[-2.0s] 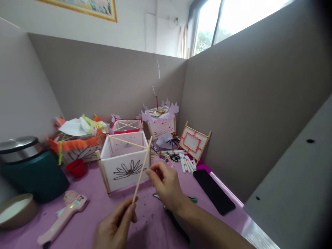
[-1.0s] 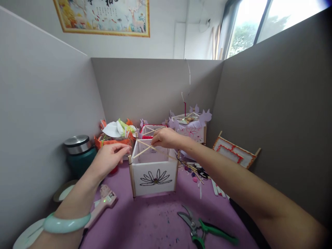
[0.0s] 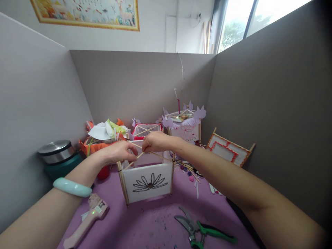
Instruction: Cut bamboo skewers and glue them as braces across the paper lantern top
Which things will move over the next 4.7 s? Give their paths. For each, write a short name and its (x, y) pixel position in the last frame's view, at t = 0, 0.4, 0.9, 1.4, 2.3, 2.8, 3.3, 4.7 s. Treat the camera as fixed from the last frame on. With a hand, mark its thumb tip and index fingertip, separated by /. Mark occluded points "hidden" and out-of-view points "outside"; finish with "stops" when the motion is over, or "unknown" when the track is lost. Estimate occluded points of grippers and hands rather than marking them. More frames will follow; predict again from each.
bamboo skewer: (139, 156) (143, 151) (144, 151) (144, 151) (143, 152) (132, 153) (118, 155) (137, 153)
right hand: (147, 150)/(144, 153) (168, 131)/(167, 134) (169, 137)/(166, 139) (164, 139)/(160, 140) (164, 137)/(160, 138) (172, 137)/(168, 138) (166, 139)/(162, 140) (156, 145)/(154, 149)

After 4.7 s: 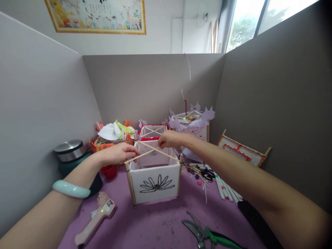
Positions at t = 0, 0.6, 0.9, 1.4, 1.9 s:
bamboo skewer: (144, 154) (147, 157) (148, 156) (148, 156) (151, 154)
left hand: (140, 156)/(142, 159) (139, 163)/(145, 161) (141, 163)/(145, 158) (145, 162)/(148, 159) (143, 161)/(146, 160)
right hand: (163, 147)/(160, 150) (163, 146)/(161, 151) (163, 146)/(160, 149) (165, 145)/(162, 149) (176, 138)/(173, 141)

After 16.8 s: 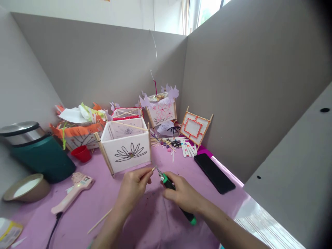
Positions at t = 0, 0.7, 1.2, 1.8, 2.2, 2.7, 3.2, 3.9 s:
left hand: (152, 171)/(155, 175) (150, 171)/(152, 171) (151, 172)/(152, 183) (150, 173)/(152, 180) (151, 174)/(152, 183) (150, 173)/(152, 173) (151, 172)/(150, 184) (150, 173)/(153, 180)

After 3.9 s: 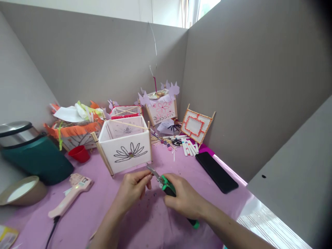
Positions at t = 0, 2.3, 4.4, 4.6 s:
green and black pruning shears: (169, 187) (168, 187) (173, 179) (173, 176)
right hand: (168, 199)/(163, 190) (204, 170)/(213, 158) (177, 195)/(178, 173) (176, 189)/(178, 170)

